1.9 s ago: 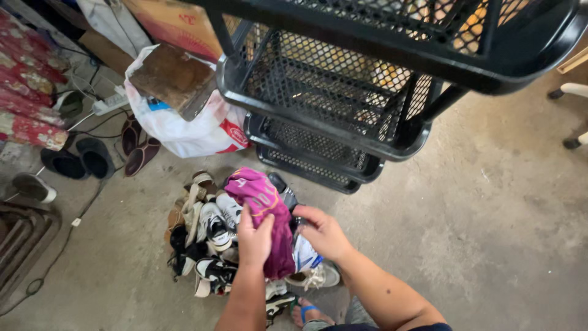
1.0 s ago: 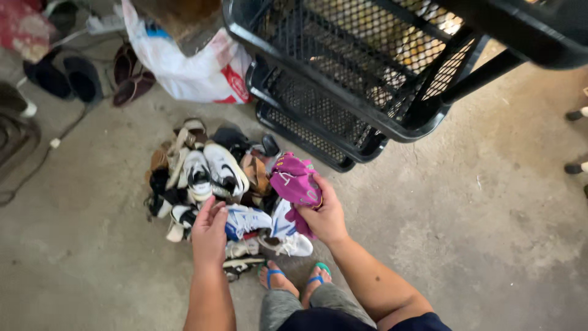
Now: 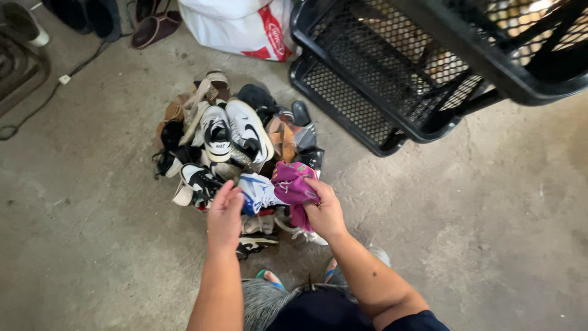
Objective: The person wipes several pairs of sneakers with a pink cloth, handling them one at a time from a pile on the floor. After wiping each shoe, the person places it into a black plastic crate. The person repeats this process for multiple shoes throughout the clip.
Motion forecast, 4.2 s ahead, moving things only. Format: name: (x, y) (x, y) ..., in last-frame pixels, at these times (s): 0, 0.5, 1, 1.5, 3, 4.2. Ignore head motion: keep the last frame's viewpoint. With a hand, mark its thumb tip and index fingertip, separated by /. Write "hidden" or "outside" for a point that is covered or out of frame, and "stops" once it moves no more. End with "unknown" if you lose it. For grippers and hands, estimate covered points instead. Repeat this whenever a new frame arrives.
pink cloth: (294, 187) (286, 179) (306, 167) (300, 160) (297, 162) (303, 164)
white Nike sneaker with black swoosh: (249, 133) (249, 133) (249, 133) (249, 133) (258, 129) (276, 142)
left hand: (240, 196)/(232, 183) (284, 194)/(287, 179) (273, 175)/(271, 171) (265, 169)/(260, 157) (268, 156)/(268, 155) (278, 178)/(261, 157)
right hand: (305, 200)/(307, 181) (290, 210)/(293, 180) (319, 181)/(314, 163) (305, 175)/(308, 156) (299, 174)/(307, 156) (289, 180)/(303, 161)

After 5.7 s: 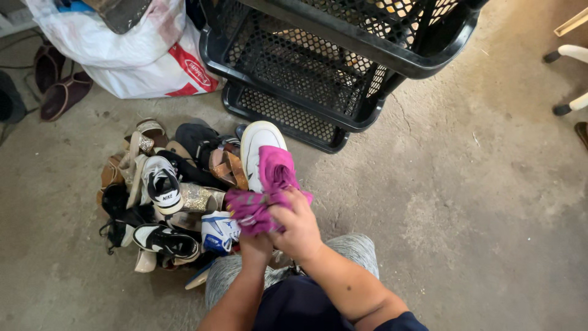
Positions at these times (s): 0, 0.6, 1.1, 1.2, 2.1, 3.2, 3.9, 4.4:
pink cloth: (266, 193) (275, 189) (288, 179) (291, 179) (289, 166) (286, 186) (280, 189) (274, 173)
white Nike sneaker with black swoosh: (259, 165) (270, 166) (266, 182) (268, 182) (258, 184) (253, 179) (254, 181) (261, 195)
left hand: (268, 218)/(262, 204) (275, 217)/(271, 204) (259, 226)/(247, 198) (261, 222)/(248, 197) (250, 225)/(237, 203) (250, 226)/(235, 203) (251, 228)/(235, 205) (257, 230)/(243, 212)
right hand: (269, 226)/(269, 210) (268, 228)/(269, 212) (298, 198)/(301, 181) (300, 193)/(303, 179) (289, 179)/(292, 163) (291, 214)/(288, 195) (282, 207)/(288, 191) (274, 195)/(282, 173)

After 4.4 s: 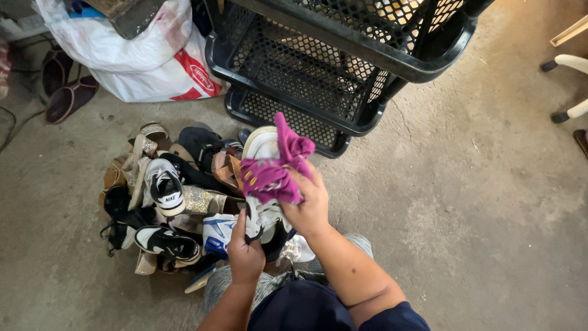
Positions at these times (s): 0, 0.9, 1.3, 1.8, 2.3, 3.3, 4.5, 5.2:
pink cloth: (277, 169) (287, 150) (287, 150) (292, 170) (272, 182) (269, 182) (284, 186) (308, 166)
white Nike sneaker with black swoosh: (264, 193) (265, 192) (273, 193) (262, 185) (257, 174) (235, 165) (228, 165) (254, 178)
left hand: (259, 228)/(246, 209) (254, 227)/(242, 207) (263, 226)/(251, 204) (260, 220)/(246, 199) (255, 214)/(242, 194) (237, 199)/(232, 185) (256, 192)/(217, 186) (265, 193)/(243, 164)
right hand: (277, 191)/(285, 169) (291, 167)/(294, 147) (291, 173)/(297, 146) (294, 187)/(297, 171) (274, 206)/(275, 186) (275, 206)/(275, 186) (262, 217)/(283, 185) (300, 196)/(306, 177)

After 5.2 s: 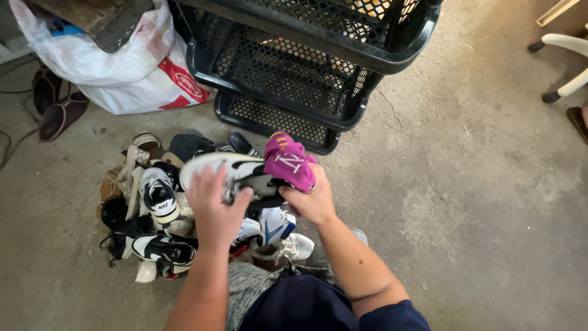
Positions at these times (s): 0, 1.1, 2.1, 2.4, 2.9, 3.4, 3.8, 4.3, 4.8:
pink cloth: (289, 162) (288, 149) (256, 168) (250, 184) (249, 176) (257, 192) (285, 178) (284, 175) (285, 172)
white Nike sneaker with black swoosh: (237, 178) (253, 192) (248, 202) (237, 193) (213, 176) (205, 178) (207, 181) (210, 187) (212, 195)
left hand: (249, 192)/(224, 165) (228, 180)/(224, 166) (221, 187)/(216, 173) (209, 186)/(205, 174) (199, 183)/(187, 172) (183, 184)/(165, 172) (179, 196)/(159, 193) (186, 197)/(162, 179) (171, 200)/(147, 196)
right hand: (284, 192)/(289, 173) (292, 172)/(293, 152) (258, 194)/(259, 170) (260, 209)/(255, 183) (254, 207)/(257, 171) (264, 212)/(260, 192) (280, 185)/(284, 171) (273, 208)/(280, 180) (278, 201)/(287, 168)

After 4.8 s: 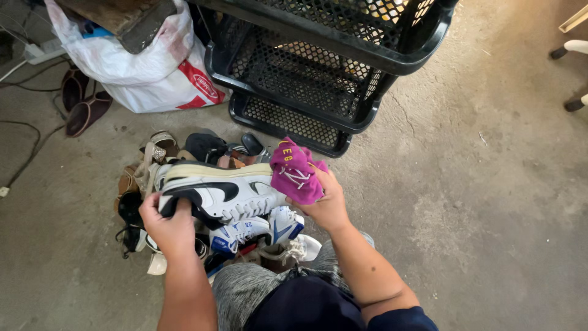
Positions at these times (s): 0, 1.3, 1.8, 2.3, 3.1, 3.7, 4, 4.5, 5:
pink cloth: (296, 172) (295, 174) (290, 174) (295, 166) (290, 166) (280, 184) (283, 193) (292, 184) (278, 172)
white Nike sneaker with black swoosh: (223, 192) (264, 157) (257, 158) (261, 183) (258, 192) (244, 180) (237, 178) (231, 187) (219, 175)
left hand: (184, 195)/(161, 191) (247, 209)/(243, 192) (251, 208)/(229, 186) (279, 221)/(267, 207) (254, 195)/(255, 187) (236, 181)/(240, 179) (221, 178)/(224, 178) (258, 200)/(246, 200) (255, 221)/(251, 204)
right hand: (288, 201)/(298, 168) (286, 185)/(285, 183) (284, 189)/(285, 178) (290, 181)/(292, 170) (285, 192)/(292, 173) (279, 199)/(278, 189) (286, 207)/(286, 194) (290, 192)/(290, 183) (278, 187)/(277, 176)

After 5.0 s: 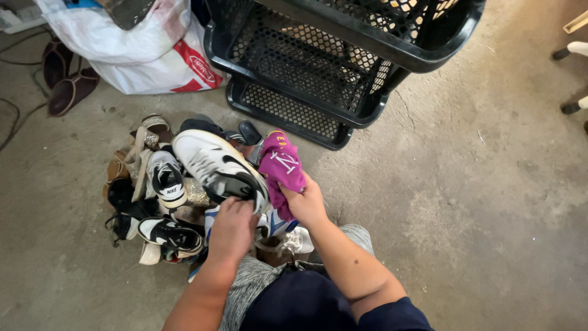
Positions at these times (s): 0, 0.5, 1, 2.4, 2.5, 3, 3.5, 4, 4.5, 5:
pink cloth: (281, 167) (255, 165) (261, 172) (281, 151) (283, 144) (282, 155) (272, 150) (268, 155) (287, 158) (290, 175)
white Nike sneaker with black swoosh: (221, 168) (252, 173) (258, 166) (252, 177) (257, 179) (252, 174) (257, 184) (259, 205) (252, 178) (256, 166)
left hand: (257, 217)/(253, 199) (265, 236)/(269, 227) (268, 238)/(270, 231) (247, 214)/(234, 195) (251, 215)/(238, 197) (251, 214)/(235, 193) (256, 215)/(243, 195) (252, 226)/(245, 203) (250, 209)/(234, 188) (258, 203)/(240, 185)
right hand: (280, 183)/(280, 171) (261, 189)/(259, 159) (272, 194)/(269, 164) (284, 168)/(290, 147) (285, 164)/(290, 140) (281, 174)/(283, 160) (278, 173)/(282, 148) (266, 199)/(248, 182) (295, 173)/(295, 158) (273, 206)/(282, 178)

